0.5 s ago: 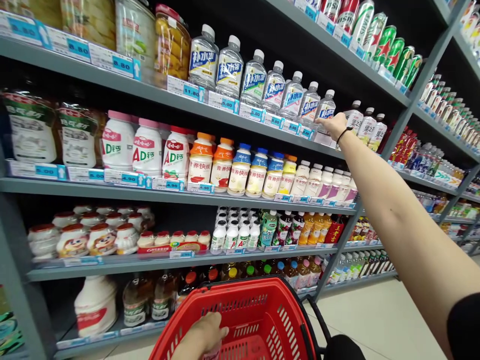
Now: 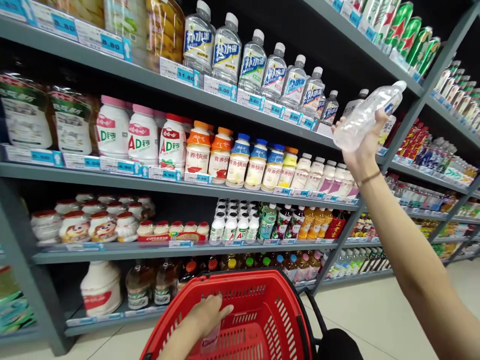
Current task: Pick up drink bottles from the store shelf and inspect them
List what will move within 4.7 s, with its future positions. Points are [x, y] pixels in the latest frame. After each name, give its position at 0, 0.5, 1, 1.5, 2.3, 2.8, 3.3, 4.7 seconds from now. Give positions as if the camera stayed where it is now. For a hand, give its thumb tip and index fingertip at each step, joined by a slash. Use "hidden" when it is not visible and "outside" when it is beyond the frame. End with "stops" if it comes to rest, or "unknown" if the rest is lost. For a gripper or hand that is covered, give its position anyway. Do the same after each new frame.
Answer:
clear pinkish drink bottle with blue and orange label: [302, 184] [264, 302] [249, 300] [244, 297] [252, 302] [246, 302] [252, 297] [240, 326]
clear pink drink bottle with pale cap: [211, 335] [214, 333] [217, 330] [220, 327] [220, 327] [220, 327] [220, 327] hidden
left hand: [228, 305]/[220, 307] [246, 276]/[250, 278] [243, 268]/[242, 275] [228, 265]/[232, 273] [238, 269]/[235, 281] [227, 268]/[238, 280] [232, 275]/[242, 284] [242, 321]/[241, 309]

